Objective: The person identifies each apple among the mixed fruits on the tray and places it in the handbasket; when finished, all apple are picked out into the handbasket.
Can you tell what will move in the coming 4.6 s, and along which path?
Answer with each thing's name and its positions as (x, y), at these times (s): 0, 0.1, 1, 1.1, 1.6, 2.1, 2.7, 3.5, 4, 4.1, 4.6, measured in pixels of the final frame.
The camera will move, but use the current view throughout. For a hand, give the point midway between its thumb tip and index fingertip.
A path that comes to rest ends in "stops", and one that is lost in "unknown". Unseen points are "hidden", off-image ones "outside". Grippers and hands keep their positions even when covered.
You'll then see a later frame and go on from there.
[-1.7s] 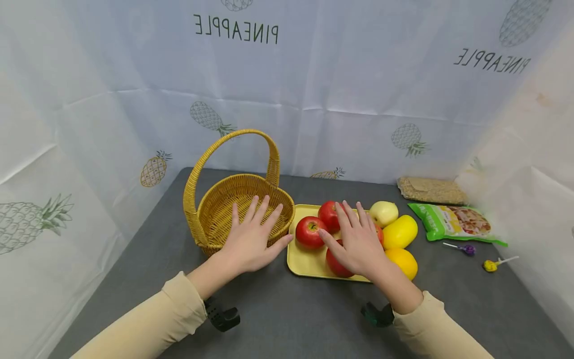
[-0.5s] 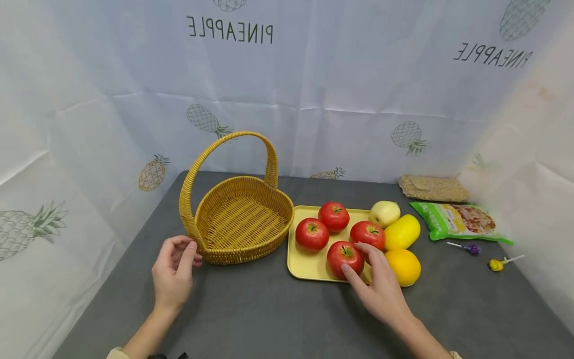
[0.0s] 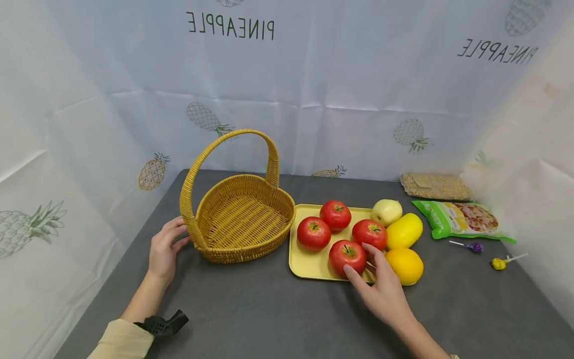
red apple: (347, 258) (347, 258) (342, 257) (341, 256) (340, 243) (317, 225) (289, 206) (262, 194) (255, 192) (253, 192) (243, 196)
left hand: (184, 225) (187, 224) (199, 241) (199, 242) (200, 242) (199, 239) (197, 231) stops
right hand: (354, 257) (353, 256) (344, 257) (344, 255) (342, 241) (320, 224) (291, 204) (264, 192) (255, 191) (253, 190) (242, 198)

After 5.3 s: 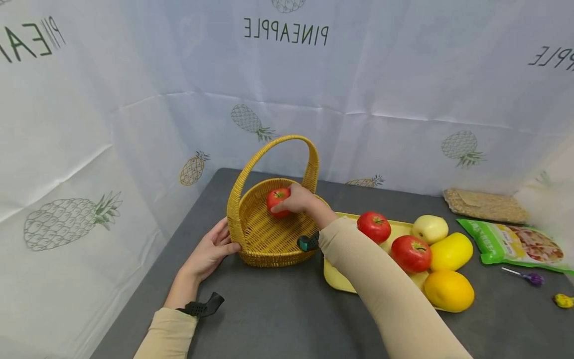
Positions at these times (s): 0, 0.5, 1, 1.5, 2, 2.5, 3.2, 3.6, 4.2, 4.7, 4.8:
right hand: (278, 203) (285, 196) (297, 203) (325, 202) (354, 215) (375, 229) (374, 249) (362, 249) (354, 248) (351, 255) (351, 256)

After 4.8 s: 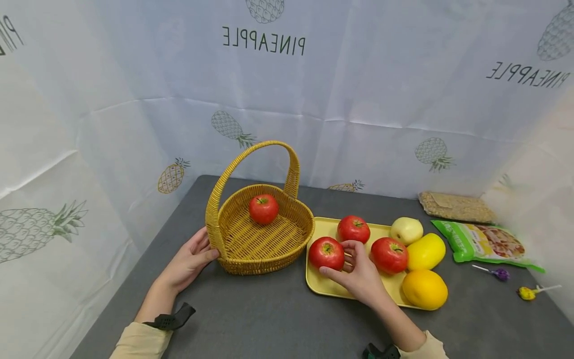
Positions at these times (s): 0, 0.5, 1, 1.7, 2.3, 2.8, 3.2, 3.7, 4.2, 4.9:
red apple: (326, 255) (328, 259) (331, 240) (315, 223) (293, 218) (281, 211) (270, 211) (258, 209) (245, 215) (237, 232)
right hand: (332, 259) (329, 259) (334, 240) (317, 223) (293, 216) (282, 210) (272, 209) (257, 208) (243, 214) (234, 232)

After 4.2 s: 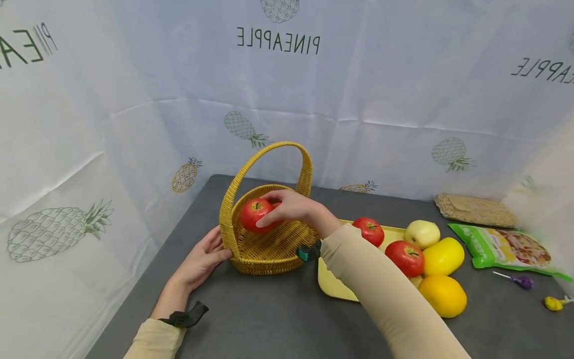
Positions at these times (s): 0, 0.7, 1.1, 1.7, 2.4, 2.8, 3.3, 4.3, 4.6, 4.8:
red apple: (257, 215) (249, 231) stops
right hand: (256, 214) (247, 232) (248, 233) (255, 228) (268, 230) (284, 234) (315, 240) (397, 234) (407, 239) (406, 245)

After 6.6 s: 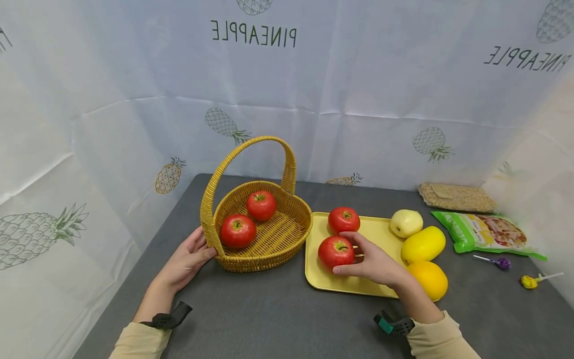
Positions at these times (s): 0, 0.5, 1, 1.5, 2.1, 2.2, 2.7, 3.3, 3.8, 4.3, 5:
red apple: (336, 253) (329, 258) (330, 253) (334, 243) (323, 225) (320, 224) (303, 216) (287, 215) (277, 221) (268, 227) (264, 239)
right hand: (339, 254) (331, 260) (332, 256) (337, 245) (325, 227) (321, 225) (305, 215) (288, 214) (276, 221) (267, 226) (265, 239)

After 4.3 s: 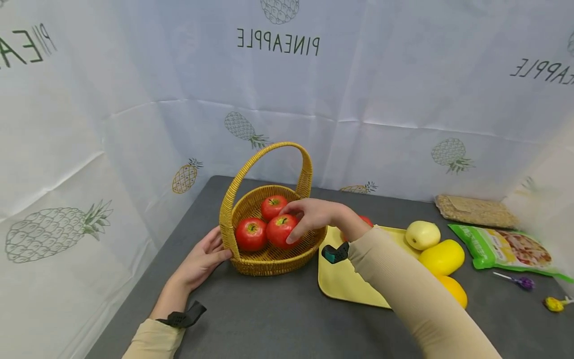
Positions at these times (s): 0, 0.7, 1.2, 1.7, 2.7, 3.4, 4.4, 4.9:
red apple: (283, 231) (278, 244) (272, 246) stops
right hand: (282, 231) (279, 244) (275, 246) (273, 246) (301, 234) (338, 239) (374, 229) (369, 227)

